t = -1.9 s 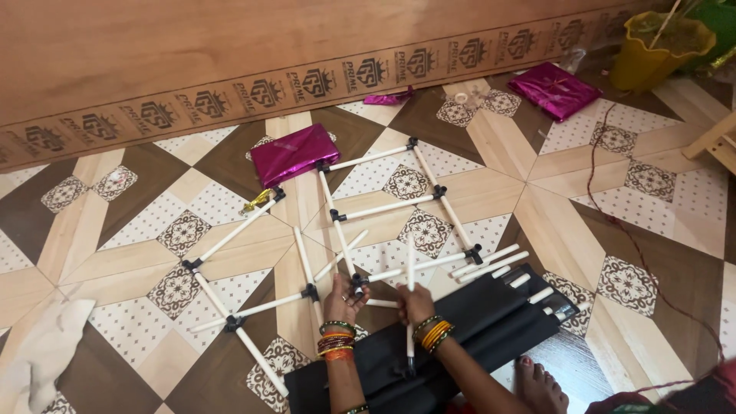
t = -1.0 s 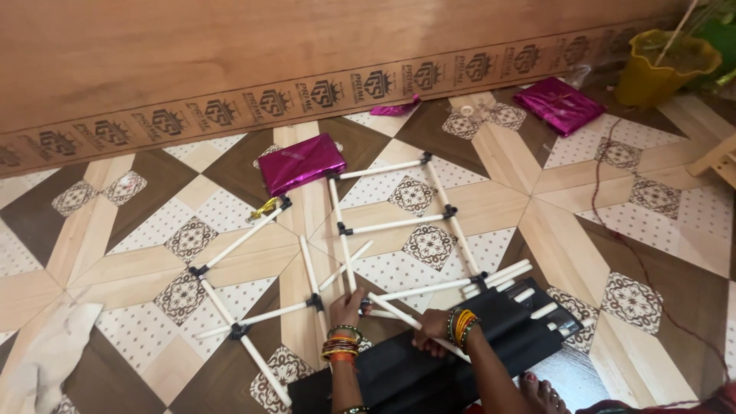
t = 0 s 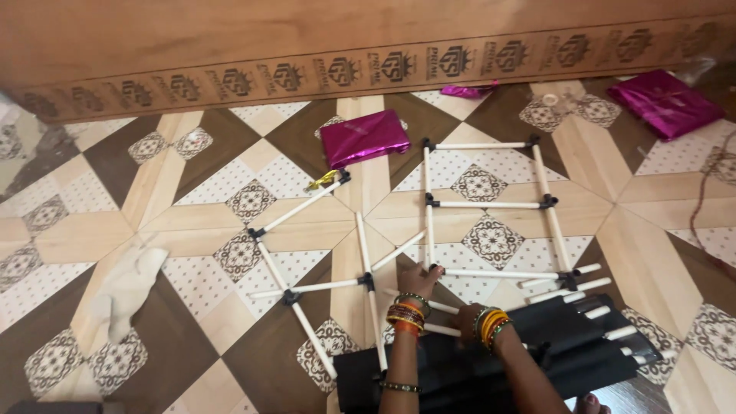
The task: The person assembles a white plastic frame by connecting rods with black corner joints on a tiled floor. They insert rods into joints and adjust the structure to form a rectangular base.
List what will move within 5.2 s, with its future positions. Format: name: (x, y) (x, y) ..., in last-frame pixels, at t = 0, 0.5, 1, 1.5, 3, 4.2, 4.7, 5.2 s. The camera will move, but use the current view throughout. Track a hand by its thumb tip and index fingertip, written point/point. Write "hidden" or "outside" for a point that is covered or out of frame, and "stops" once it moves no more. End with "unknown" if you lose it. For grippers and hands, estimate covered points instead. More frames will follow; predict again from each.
white rod section with black T-joint: (290, 297) (291, 296) (287, 298) (274, 289) (275, 278) (258, 279) (270, 286) (284, 313)
plain white rod: (328, 286) (328, 286) (327, 280) (322, 274) (315, 256) (342, 344) (387, 307) (395, 353)
plain white rod: (363, 243) (363, 243) (364, 238) (380, 235) (387, 241) stops
white rod with two black corner joints: (300, 206) (302, 207) (294, 204) (277, 179) (291, 199) (291, 202) (294, 203) (278, 222)
plain white rod: (271, 266) (273, 266) (265, 264) (247, 251) (259, 250) (250, 252) (257, 256) (260, 286)
left hand: (439, 266)/(426, 273) (304, 314)/(302, 316) (303, 317)/(313, 316) (288, 310)/(299, 303) (292, 303)/(296, 293) (272, 317)/(276, 300) (288, 319)/(297, 313) (311, 325)/(331, 338)
right hand: (461, 347)/(456, 330) (398, 358)/(377, 356) (382, 348)/(374, 351) (375, 342)/(368, 341) (360, 295)/(350, 296) (372, 356)/(376, 356) (396, 322)/(397, 313) (378, 356)/(387, 364)

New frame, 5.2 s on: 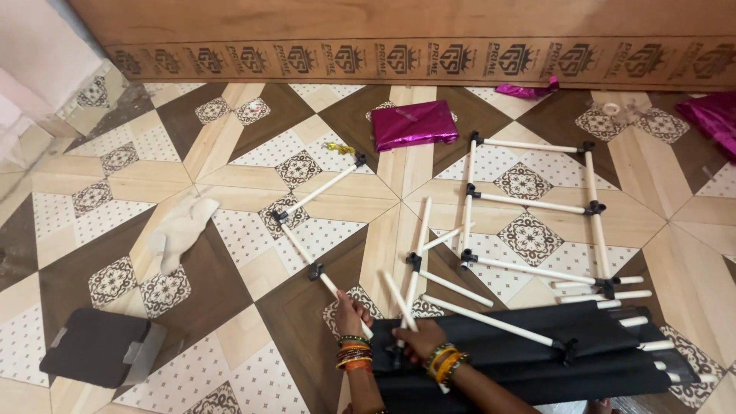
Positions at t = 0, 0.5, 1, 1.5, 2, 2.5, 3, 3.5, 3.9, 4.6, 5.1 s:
white rod section with black T-joint: (315, 271) (315, 270) (303, 269) (295, 267) (291, 278) (301, 299) (302, 306) (298, 301) (304, 318) (315, 322) hidden
white rod with T-joint and corner joint: (409, 301) (403, 294) (404, 292) (398, 291) (397, 294) (404, 299) (417, 295) (415, 291) (414, 288) (406, 271) (407, 251)
plain white rod: (414, 328) (400, 322) (398, 319) (391, 319) (392, 317) (402, 319) (419, 315) (419, 313) (415, 309) (411, 226) (401, 220)
plain white rod: (423, 225) (418, 222) (430, 223) (421, 223) (408, 224) (414, 225) (433, 223) (429, 215) (421, 215) (411, 199) (415, 196)
white rod with two black corner joints: (321, 189) (314, 191) (288, 189) (271, 179) (257, 200) (270, 224) (247, 238) (247, 232) (249, 249) (250, 261) (267, 208)
plain white rod: (297, 244) (294, 244) (272, 242) (259, 234) (253, 250) (268, 284) (254, 296) (250, 287) (265, 310) (276, 314) hidden
left hand: (337, 290)/(354, 306) (339, 289)/(355, 298) (332, 291)/(348, 299) (331, 289)/(345, 300) (325, 299)/(343, 308) (298, 297)/(307, 299) (301, 292)/(310, 293) (299, 289)/(309, 289) (302, 294)/(312, 292) (269, 221)/(257, 219) (280, 203)/(261, 191)
right hand: (397, 329)/(404, 338) (392, 320)/(393, 324) (389, 316)/(390, 318) (383, 315)/(388, 321) (380, 314)/(382, 319) (389, 323)/(388, 331) (403, 314)/(401, 326) (402, 310)/(398, 320) (408, 298)/(411, 321) (407, 232)/(414, 226) (403, 239)/(407, 222)

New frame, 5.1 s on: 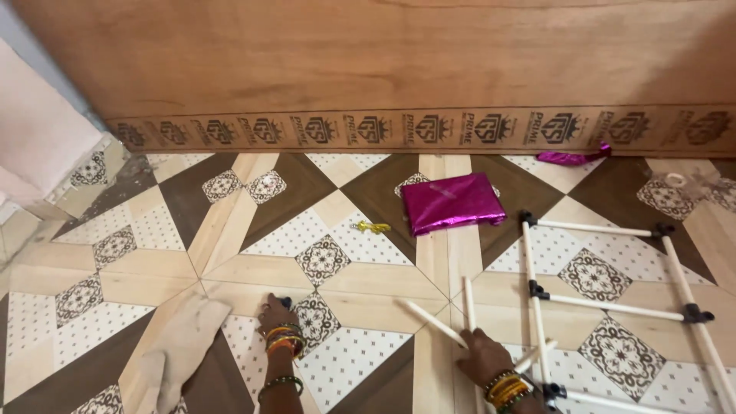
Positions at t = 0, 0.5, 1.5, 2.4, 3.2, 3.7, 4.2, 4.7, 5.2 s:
white rod with T-joint and corner joint: (478, 397) (513, 409) outside outside outside outside outside outside outside
plain white rod: (454, 335) (449, 324) (535, 403) (523, 404) outside outside outside outside outside
plain white rod: (469, 304) (576, 361) outside (596, 393) outside outside outside outside outside
white rod with two black corner joints: (279, 316) (301, 262) (288, 284) (285, 320) (285, 320) (292, 373) (298, 366) (296, 377) (300, 360)
left hand: (295, 309)/(271, 295) (321, 256)/(316, 232) (318, 259)/(322, 248) (303, 357)/(271, 325) outside outside outside outside outside
right hand: (461, 364)/(461, 337) (450, 334)/(453, 323) outside/(535, 403) outside/(522, 396) outside/(506, 402) outside outside outside outside

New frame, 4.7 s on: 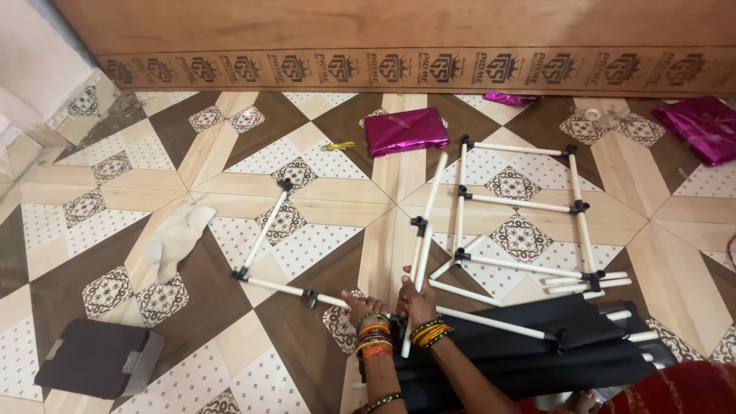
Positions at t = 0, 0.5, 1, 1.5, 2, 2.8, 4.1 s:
plain white rod: (417, 291) (414, 290) (408, 290) (409, 293) (407, 290) (420, 296) (396, 274)
plain white rod: (435, 184) (438, 198) (406, 206) stops
white rod with two black corner joints: (263, 230) (266, 218) (265, 224) (263, 226) (260, 227) (259, 223) (304, 203)
plain white rod: (275, 286) (270, 273) (272, 280) (273, 283) (272, 283) (266, 278) (278, 261)
left hand: (339, 292)/(363, 304) (335, 290)/(358, 302) (334, 293)/(359, 305) (335, 297)/(359, 307) (336, 294)/(360, 306) (324, 292)/(349, 304) (319, 302)/(326, 316)

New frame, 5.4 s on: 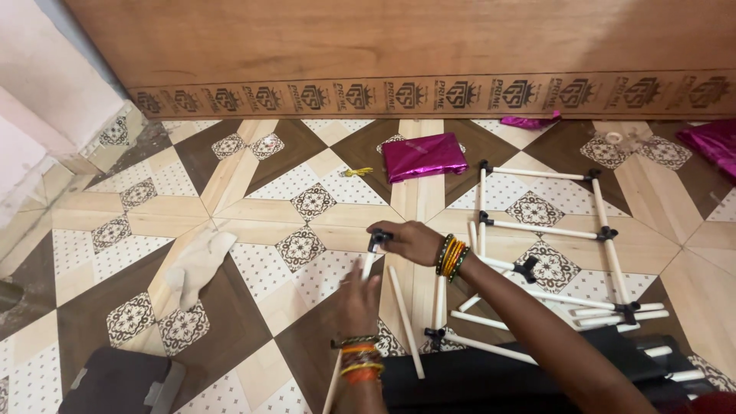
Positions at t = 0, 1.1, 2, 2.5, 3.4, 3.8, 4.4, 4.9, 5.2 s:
white rod section with black T-joint: (344, 343) (367, 317) (382, 337) (375, 327) (389, 320) (400, 322) (417, 294) (422, 290) (421, 286)
white rod with two black corner joints: (471, 256) (482, 309) (446, 305) (388, 278) (434, 271) stops
plain white rod: (363, 276) (325, 256) (351, 312) (345, 306) (350, 281) (352, 298) (379, 321) (390, 306) (392, 306)
left hand: (376, 280)/(357, 263) (292, 237)/(315, 239) (352, 325)/(352, 322) (378, 324)/(382, 323) (363, 308)/(367, 291) (361, 299)/(358, 290) (379, 324)/(375, 324) (392, 317)/(382, 312) (409, 322)/(396, 317)
right hand: (380, 247)/(369, 228) (373, 284)/(378, 279) (368, 361)/(356, 346) (362, 350)/(344, 333) (400, 331)/(390, 321) (411, 331)/(408, 314) (422, 319)/(417, 298) (430, 315)/(427, 299) (425, 306)/(421, 291)

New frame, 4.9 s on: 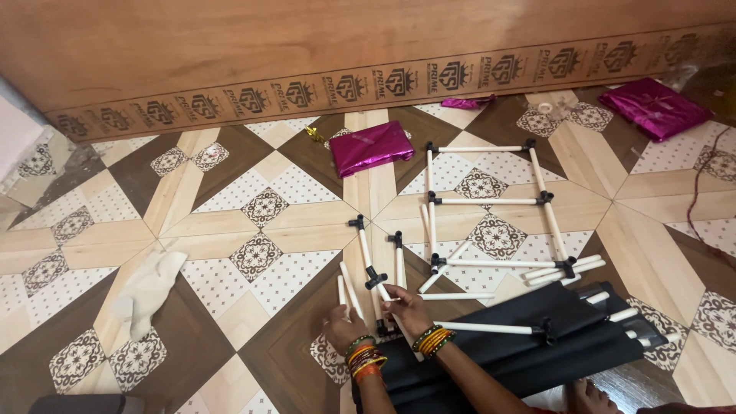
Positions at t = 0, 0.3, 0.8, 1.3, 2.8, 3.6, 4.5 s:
white rod section with black T-joint: (376, 281) (371, 276) (341, 288) (313, 289) (298, 291) (269, 308) (297, 312)
white rod with two black corner joints: (366, 253) (366, 253) (366, 253) (360, 263) (321, 292) (312, 310) (354, 291)
plain white rod: (343, 301) (345, 300) (344, 321) stops
left hand: (351, 312)/(341, 309) (369, 313)/(356, 311) (349, 297)/(342, 284) (326, 292)/(322, 285) (314, 279)/(310, 270) (289, 299)/(283, 288) (316, 312)/(310, 306)
right hand: (386, 303)/(382, 288) (377, 295)/(373, 282) (354, 300)/(348, 283) (368, 296)/(374, 288) (358, 319)/(346, 308) (364, 342)/(360, 343) (373, 331)/(378, 332)

